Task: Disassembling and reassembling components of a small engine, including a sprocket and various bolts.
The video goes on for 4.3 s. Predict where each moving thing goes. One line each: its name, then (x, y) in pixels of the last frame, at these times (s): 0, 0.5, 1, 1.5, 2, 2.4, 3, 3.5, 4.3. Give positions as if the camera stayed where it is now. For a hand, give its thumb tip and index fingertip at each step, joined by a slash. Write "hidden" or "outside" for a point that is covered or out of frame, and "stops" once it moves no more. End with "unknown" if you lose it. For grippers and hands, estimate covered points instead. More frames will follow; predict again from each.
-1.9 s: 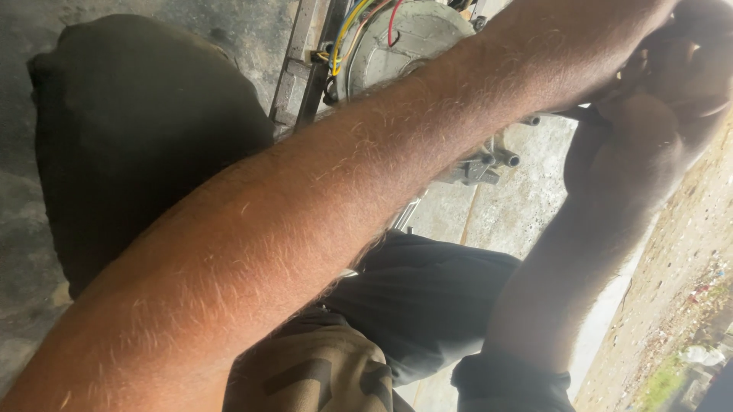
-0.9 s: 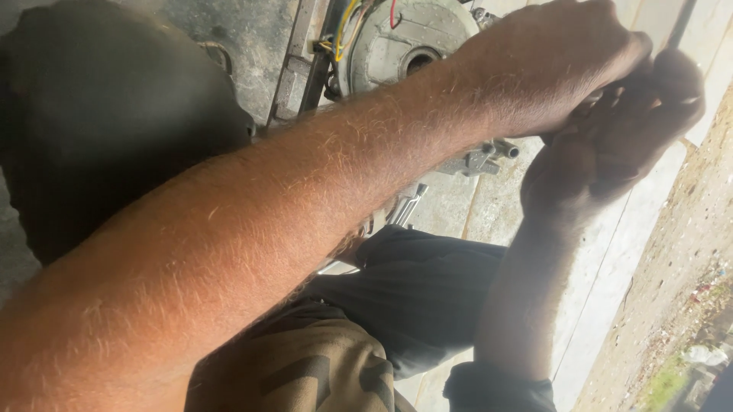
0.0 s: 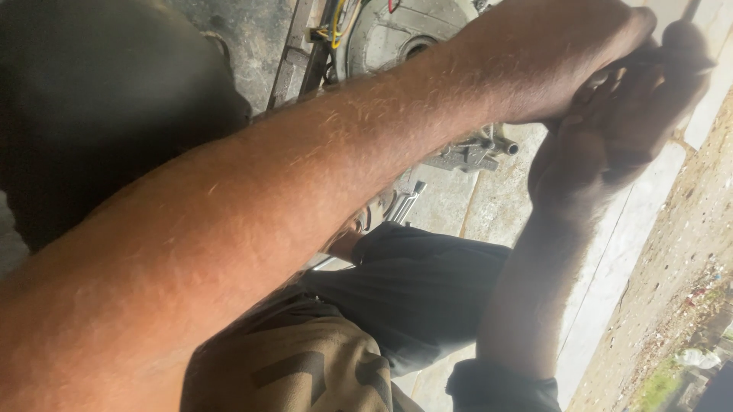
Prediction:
red-handled circlip pliers: hidden hidden (585, 117) (585, 111) (586, 106) (586, 101) hidden hidden (558, 90)
left hand: (612, 74)/(618, 51) (656, 105)/(662, 52) (638, 70)/(638, 45) (613, 62)/(627, 41) (618, 70)/(653, 29) (679, 40)/(646, 62) (631, 82)/(652, 70) (636, 71)/(630, 72) (618, 29)/(624, 20)
right hand: (602, 139)/(712, 44) (629, 108)/(693, 19) (614, 108)/(689, 35) (591, 81)/(661, 49) (617, 66)/(676, 38) (624, 91)/(731, 14) (616, 107)/(685, 69) (599, 100)/(682, 68) (590, 85)/(658, 5)

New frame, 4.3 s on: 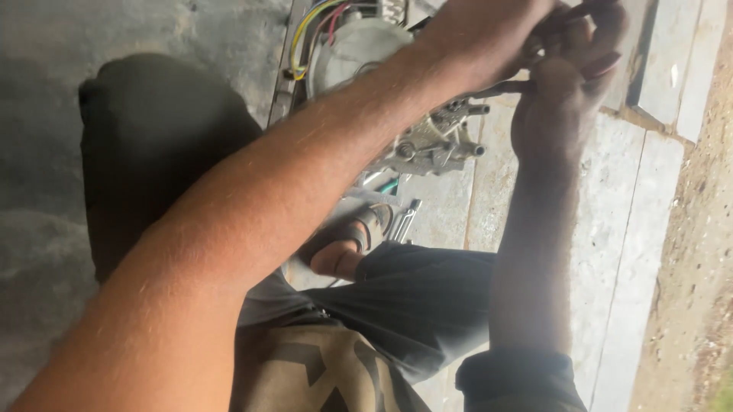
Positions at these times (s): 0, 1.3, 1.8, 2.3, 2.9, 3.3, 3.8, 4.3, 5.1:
red-handled circlip pliers: (513, 87) (551, 91) (544, 95) (543, 98) (498, 121) (470, 135) (454, 107) (473, 112) (428, 117)
left hand: (554, 25)/(558, 17) (469, 59)/(469, 46) (472, 56)/(468, 46) (474, 54)/(481, 41) (491, 61)/(496, 43) (496, 83)/(492, 51) (505, 56)/(506, 24) (539, 11)/outside (460, 121)/(444, 87)
right hand: (541, 79)/outside (579, 111)/(653, 50) (562, 114)/(640, 62) (549, 129)/(635, 73) (468, 173)/(506, 161) (404, 179)/(412, 154) (357, 155)/(396, 82) (371, 100)/(438, 44) (357, 146)/(368, 111)

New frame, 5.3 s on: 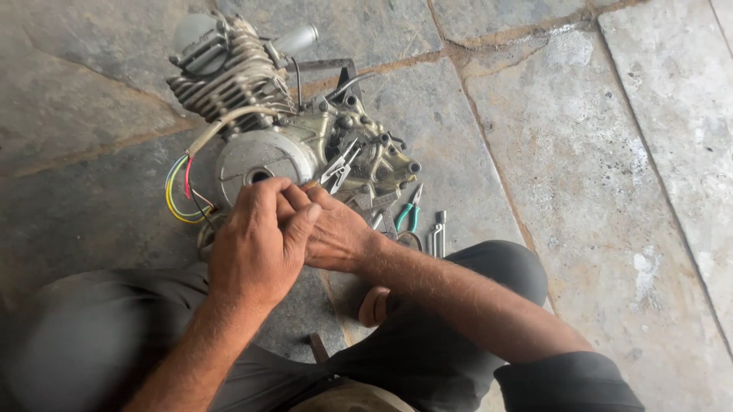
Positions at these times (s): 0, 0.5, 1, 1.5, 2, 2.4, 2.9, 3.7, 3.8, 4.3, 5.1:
red-handled circlip pliers: (332, 174) (326, 161) (328, 150) (399, 160) (477, 171) (545, 181) (538, 193) (523, 195) (520, 195) (518, 194) (528, 199)
left hand: (316, 210)/(285, 182) (255, 166)/(228, 135) (237, 127)/(231, 115) (233, 122)/(218, 106) (295, 123)/(291, 106) (353, 159)/(356, 148) (358, 161)/(352, 148) (365, 149)/(374, 134) (360, 154)/(356, 148) (363, 161)/(345, 145) (358, 172)/(356, 151)
right hand: (284, 245)/(274, 211) (259, 214)/(240, 190) (226, 203)/(223, 155) (214, 153)/(236, 102) (420, 105)/(485, 68) (598, 152)/(604, 121) (591, 165)/(596, 136) (573, 166)/(582, 144) (570, 169)/(576, 150) (569, 163)/(570, 145) (597, 171)/(582, 153)

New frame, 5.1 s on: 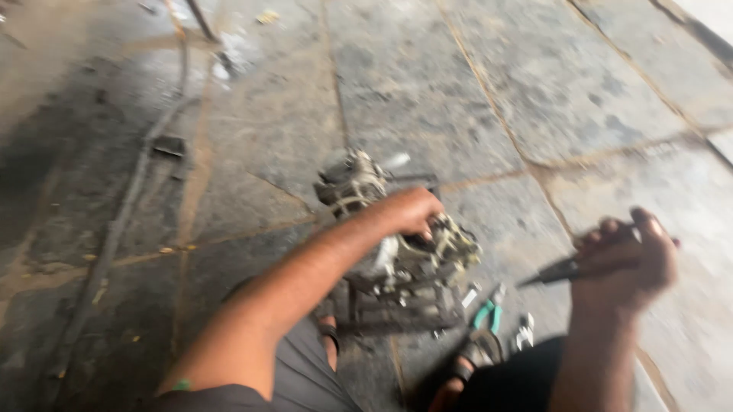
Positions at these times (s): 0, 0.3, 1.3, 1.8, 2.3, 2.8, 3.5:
red-handled circlip pliers: (584, 263) (594, 261) (607, 256) outside outside (512, 351) (466, 254)
left hand: (429, 241)/(428, 224) (414, 234)/(411, 217) (402, 236)/(400, 226) (398, 183)/(397, 178) unknown
right hand: (654, 233)/(637, 218) (672, 236)/(652, 218) (678, 234)/(656, 213) outside outside outside (456, 279)/(444, 263)

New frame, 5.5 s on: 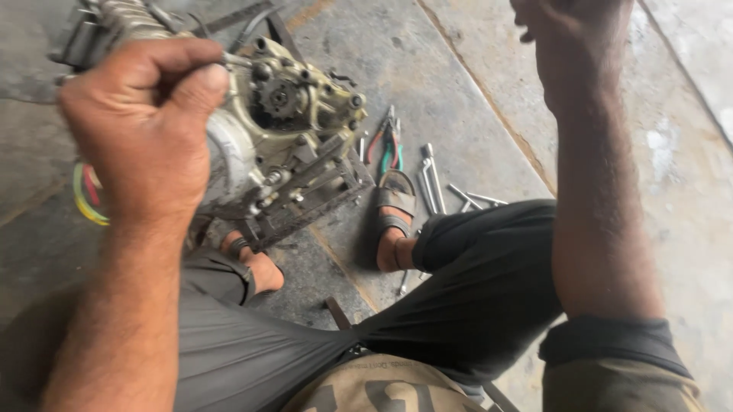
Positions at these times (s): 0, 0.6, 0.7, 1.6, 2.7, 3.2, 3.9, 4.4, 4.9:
large T-handle socket wrench: hidden hidden hidden hidden hidden (473, 212) (644, 93) (313, 73) (312, 101)
small metal circlip: (235, 59) hidden hidden hidden hidden hidden hidden (209, 133) (223, 131)
left hand: (218, 73)/(214, 61) (234, 157)/(228, 150) (238, 159)/(232, 152) (231, 160)/(213, 145) (198, 173)/(190, 170) unknown

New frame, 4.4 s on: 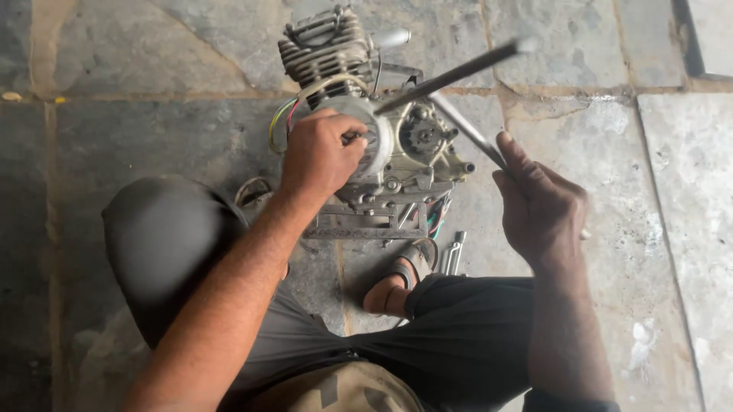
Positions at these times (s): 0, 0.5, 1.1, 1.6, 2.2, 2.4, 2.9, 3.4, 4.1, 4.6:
large T-handle socket wrench: (487, 149) (462, 164) (468, 166) (485, 161) (485, 165) (481, 165) (472, 170) (466, 171) (487, 170) (470, 178)
small metal circlip: (356, 135) (366, 140) (368, 140) (372, 143) (368, 134) (364, 137) stops
left hand: (361, 141)/(359, 130) (366, 145)/(362, 134) (366, 145)/(362, 133) (369, 143)/(363, 138) (367, 131)/(368, 108) (362, 135)/(363, 99) (366, 139)/(363, 96) (363, 140)/(362, 97) (356, 135)/(356, 99) (356, 135)/(354, 100)
right hand: (505, 167)/(513, 137) (488, 176)/(470, 160) (496, 179)/(477, 162) (498, 178)/(502, 151) (493, 193)/(501, 158) (488, 195)/(495, 160) (483, 195)/(487, 165) (481, 196)/(481, 169) (491, 197)/(495, 170) (485, 198)/(486, 171)

